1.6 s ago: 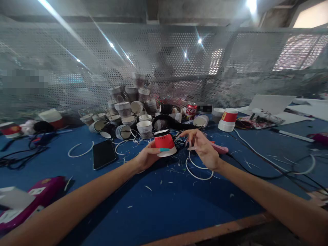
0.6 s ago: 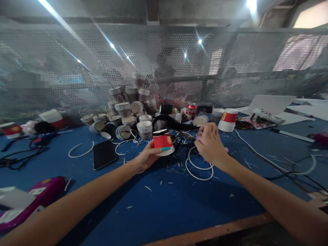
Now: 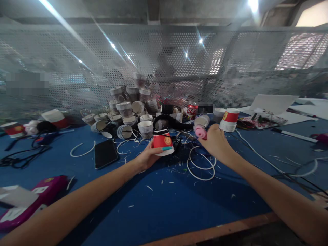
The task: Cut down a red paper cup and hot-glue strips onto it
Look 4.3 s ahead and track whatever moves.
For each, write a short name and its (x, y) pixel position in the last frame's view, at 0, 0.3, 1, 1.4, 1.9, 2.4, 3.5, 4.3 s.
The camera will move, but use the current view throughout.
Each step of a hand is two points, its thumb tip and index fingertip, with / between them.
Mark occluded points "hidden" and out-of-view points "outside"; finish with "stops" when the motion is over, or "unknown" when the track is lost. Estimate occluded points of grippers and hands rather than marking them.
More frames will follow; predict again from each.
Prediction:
pink hot glue gun: (203, 133) (199, 135) (192, 149) (194, 147) (195, 143) (200, 144) (210, 147) (210, 147)
left hand: (165, 150)/(166, 139) (164, 149)/(168, 139) (168, 152)/(170, 141) (166, 152)/(169, 142) (165, 151)/(169, 140) (164, 148)/(167, 139) (164, 148)/(167, 139) (168, 156)/(170, 141)
right hand: (201, 137)/(206, 132) (194, 140)/(201, 143) (188, 156)/(199, 156) (189, 154)/(201, 155) (191, 148)/(201, 151) (203, 147)/(202, 142) (197, 148)/(197, 136) (192, 156)/(189, 145)

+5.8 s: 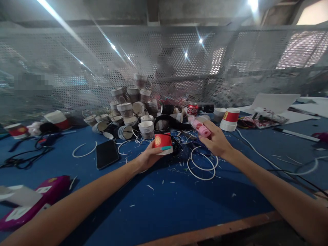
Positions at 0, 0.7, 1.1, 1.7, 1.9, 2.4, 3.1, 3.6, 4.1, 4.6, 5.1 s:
pink hot glue gun: (199, 126) (193, 146) (193, 146) (195, 141) (194, 140) (197, 147) (204, 148) (204, 148) (204, 148) (204, 148) (201, 148)
left hand: (163, 149)/(165, 139) (166, 154)/(169, 142) (166, 155)/(169, 143) (165, 155)/(169, 143) (165, 155)/(169, 143) (165, 152)/(167, 141) (167, 155)/(171, 140) (165, 152)/(169, 140) (169, 154)/(172, 142) (166, 153)/(169, 142) (164, 148)/(167, 141)
right hand: (200, 135)/(205, 135) (192, 153)/(201, 155) (192, 154)/(200, 156) (193, 149)/(196, 152) (192, 147)/(199, 151) (203, 144)/(200, 143) (194, 161)/(178, 146) (197, 151)/(191, 139) (193, 165)/(179, 154) (197, 144)/(194, 135) (209, 157)/(207, 142)

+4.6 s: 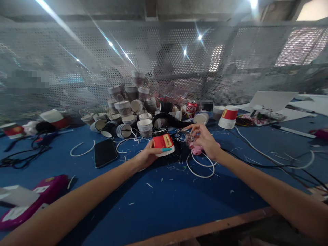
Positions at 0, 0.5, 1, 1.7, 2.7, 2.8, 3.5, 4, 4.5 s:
red and white cut-down paper cup: (163, 144) (162, 142) (161, 144) (162, 144) (162, 144) (163, 143) (162, 143) (164, 145) (157, 138)
pink hot glue gun: (200, 146) (200, 146) (196, 130) (188, 133) (189, 131) (189, 131) (197, 130) (201, 140) (201, 140)
left hand: (164, 151)/(168, 140) (162, 147)/(165, 139) (164, 147)/(165, 139) (164, 147)/(168, 139) (164, 147)/(167, 139) (164, 147)/(167, 139) (163, 147)/(166, 138) (164, 150)/(169, 141) (158, 139)/(160, 135)
right hand: (196, 142)/(193, 133) (207, 155)/(205, 140) (195, 135)/(201, 130) (187, 140)/(189, 149) (189, 136)/(196, 148) (190, 136)/(197, 148) (198, 135)/(203, 133) (188, 140)/(183, 130) (200, 132)/(201, 137)

